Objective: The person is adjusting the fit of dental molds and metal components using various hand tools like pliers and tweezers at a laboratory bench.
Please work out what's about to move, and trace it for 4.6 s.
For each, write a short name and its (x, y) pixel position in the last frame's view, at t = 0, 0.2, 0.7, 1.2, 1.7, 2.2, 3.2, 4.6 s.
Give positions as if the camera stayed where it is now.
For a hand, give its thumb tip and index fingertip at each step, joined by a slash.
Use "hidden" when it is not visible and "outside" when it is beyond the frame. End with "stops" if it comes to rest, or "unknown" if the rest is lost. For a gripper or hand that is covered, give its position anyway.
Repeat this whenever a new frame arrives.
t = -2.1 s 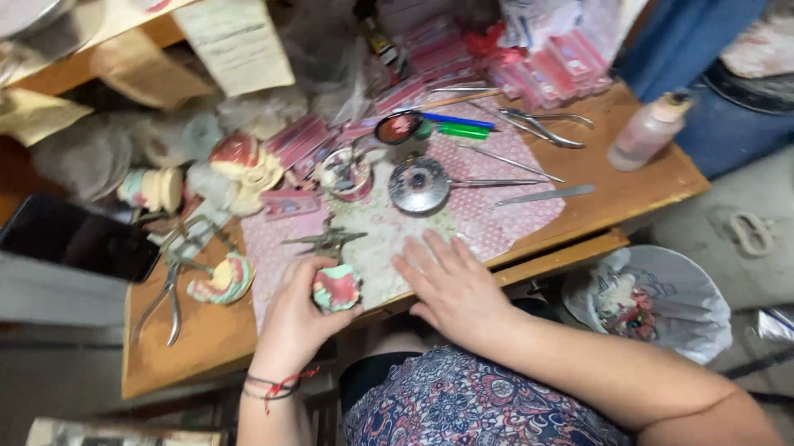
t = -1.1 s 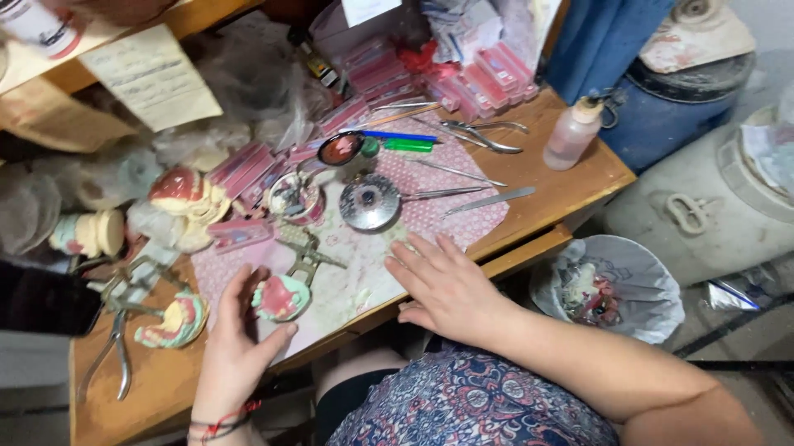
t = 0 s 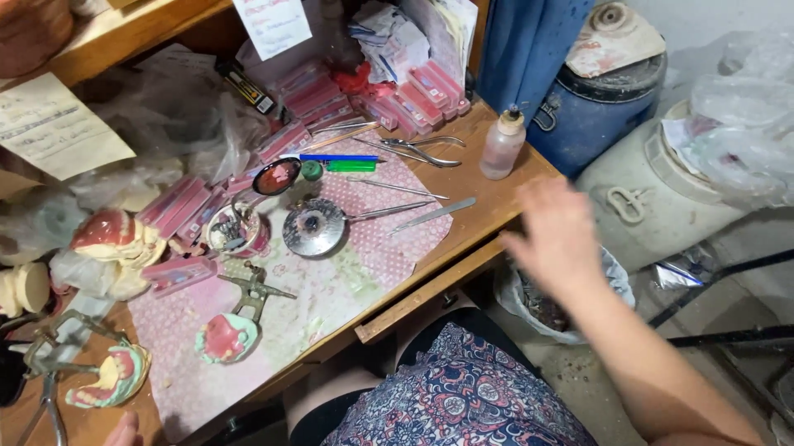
wooden drawer with large hand tools: (432, 289) (432, 289) (432, 289) (428, 321) (450, 343) stops
wooden drawer with small supplies: hidden hidden (236, 411) (234, 417) (220, 445) outside stops
red and black handled wire cutters: hidden hidden hidden hidden (458, 310) (484, 281) (490, 272) (191, 399)
left hand: (185, 421)/(161, 404) (178, 443)/(161, 417) outside (253, 445)/(240, 421) outside outside outside outside
right hand: (502, 239)/(517, 187) (593, 203)/(606, 203) (591, 223)/(600, 209) (459, 332)/(442, 307) (487, 324)/(496, 314) (500, 297)/(515, 296) (505, 291)/(509, 285) outside/(188, 424)

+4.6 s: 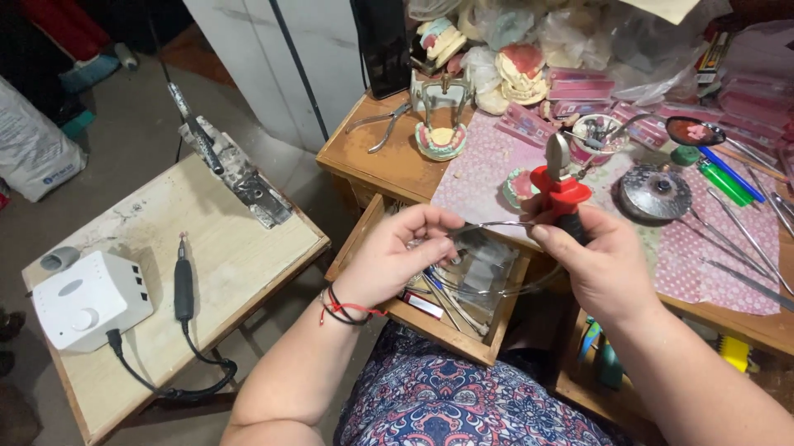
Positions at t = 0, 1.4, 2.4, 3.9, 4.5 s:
red and black handled wire cutters: (562, 192) (620, 167) (568, 200) (612, 165) (617, 195)
coil of steel wire: (502, 254) (517, 232) (514, 242) (506, 209) (492, 211)
left hand: (449, 245)/(461, 226) (447, 235)/(457, 206) (505, 217)/(510, 214) (431, 205)/(432, 188) (368, 177)/(429, 177)
right hand: (535, 229)/(529, 203) (586, 199)/(576, 190) (533, 232)/(536, 221) (582, 191)/(573, 185) (567, 223)/(568, 226)

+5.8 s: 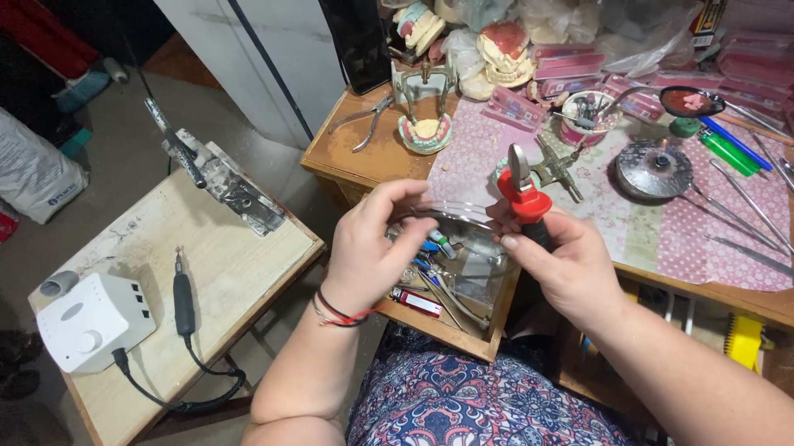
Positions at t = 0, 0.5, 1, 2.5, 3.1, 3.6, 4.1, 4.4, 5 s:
red and black handled wire cutters: (526, 201) (510, 214) (505, 212) (466, 253) (468, 246) (468, 244) (467, 245) (467, 246) (450, 275)
coil of steel wire: (459, 223) (467, 230) (462, 227) (415, 211) (414, 204) (413, 203) (409, 203) (410, 203) (385, 212)
left hand: (432, 220)/(426, 186) (463, 233)/(465, 235) (435, 209)/(436, 205) (420, 248)/(423, 220) (430, 248)/(441, 221) (429, 248)/(441, 221) (430, 248)/(441, 221) (429, 250)/(441, 226) (420, 263)/(421, 274)
right hand: (500, 237)/(504, 232) (490, 243)/(492, 235) (491, 241)/(488, 229) (504, 289)/(464, 270) (504, 278)/(474, 270) (504, 275)/(475, 269) (501, 274)/(474, 269) (503, 275)/(486, 258) (468, 286)/(467, 260)

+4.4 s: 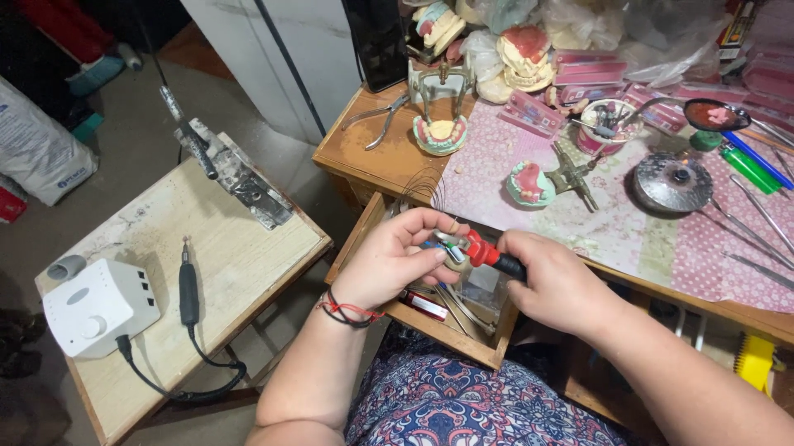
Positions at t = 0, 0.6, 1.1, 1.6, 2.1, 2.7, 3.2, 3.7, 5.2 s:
wooden drawer with large hand tools: (682, 368) (682, 368) (682, 368) (682, 368) (704, 346) (700, 305) stops
wooden drawer with small supplies: (432, 285) (432, 285) (432, 285) (432, 285) (434, 252) (392, 188) stops
red and black handled wire cutters: (480, 250) (462, 279) (632, 241) (701, 350) hidden hidden hidden hidden hidden
coil of steel wire: (419, 204) (394, 212) (389, 248) (389, 248) (389, 248) hidden hidden hidden hidden
steel bending pliers: hidden outside outside outside outside outside (778, 235) (565, 181) (544, 231)
short piece of wire: hidden hidden hidden hidden hidden hidden hidden (528, 160) (526, 204)
left hand: (444, 252)/(456, 229) (435, 265)/(435, 277) (427, 316)/(416, 323) (457, 306)/(442, 313) (419, 263)/(411, 263) (437, 202)/(436, 207) (499, 162)/(505, 160) (511, 171)/(529, 171) (525, 197)/(518, 196)
right hand: (515, 281)/(498, 263) (479, 291)/(479, 265) (661, 298)/(635, 243) (690, 390)/(717, 347) (711, 390)/(774, 369) outside (788, 246)/(759, 243) (522, 203)/(527, 192) (541, 245)/(516, 234)

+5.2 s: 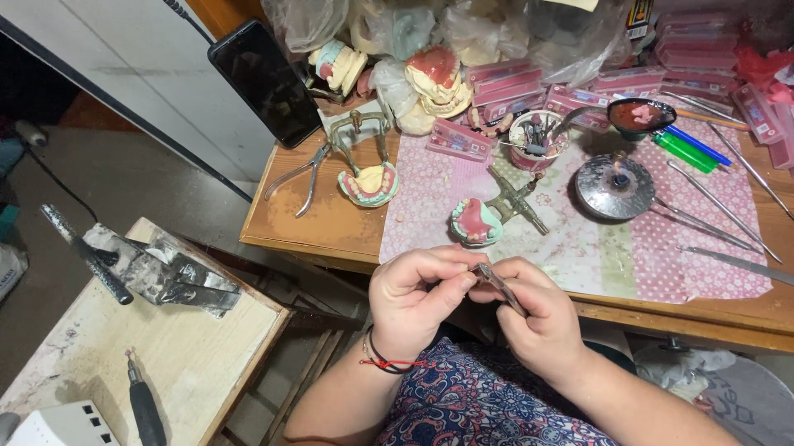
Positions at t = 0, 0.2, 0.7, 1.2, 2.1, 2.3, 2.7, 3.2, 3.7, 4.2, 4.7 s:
steel bending pliers: (501, 287) (506, 288) (507, 303) (505, 309) (504, 311) (504, 312) (502, 289) (516, 276) (562, 241) stops
short piece of wire: (475, 271) (481, 274) (487, 304) (484, 307) (484, 306) (483, 307) (464, 300) (483, 303) (486, 234) stops
left hand: (469, 277)/(462, 278) (479, 285)/(474, 268) (485, 303)/(482, 301) (483, 306)/(478, 306) (485, 306)/(480, 306) (485, 310)/(480, 310) (457, 306)/(459, 307) (483, 303)/(477, 304) (480, 242)/(476, 235) (476, 236)/(475, 232) (477, 234)/(477, 227)
right hand: (502, 301)/(474, 296) (509, 296)/(487, 303) (503, 297)/(493, 319) (504, 306)/(494, 327) (506, 302)/(493, 324) (506, 302)/(495, 329) (482, 321)/(468, 313) (487, 307)/(492, 315) (527, 261)/(523, 256) stops

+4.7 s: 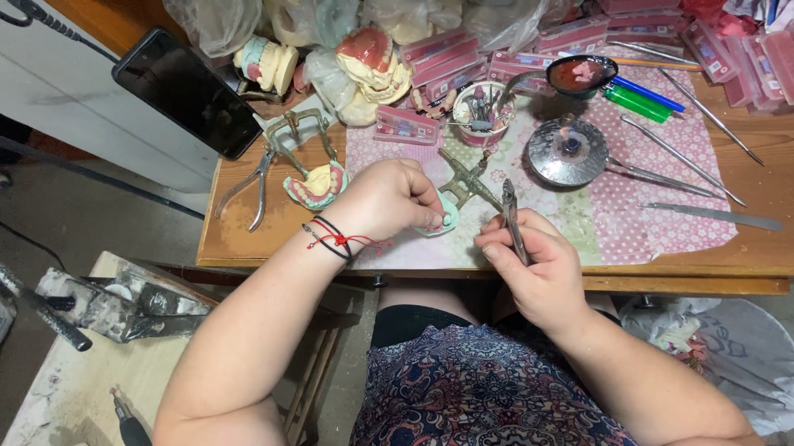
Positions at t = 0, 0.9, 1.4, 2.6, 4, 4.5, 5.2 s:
steel bending pliers: (514, 222) (494, 253) (492, 266) (496, 277) (501, 269) (543, 241) (540, 270)
short piece of wire: (444, 218) (455, 240) (464, 245) (471, 253) (475, 255) (501, 281) (504, 264)
left hand: (438, 222)/(438, 215) (448, 247)/(443, 242) (457, 252)/(450, 248) (469, 263)/(472, 250) (463, 255)/(467, 253) (496, 282)/(500, 275) (499, 269)/(500, 268)
right hand: (484, 247)/(479, 240) (505, 305)/(455, 267) (505, 304)/(464, 282) (506, 301)/(484, 313) (490, 296)/(465, 272) (507, 282)/(514, 286) (514, 281)/(519, 275)

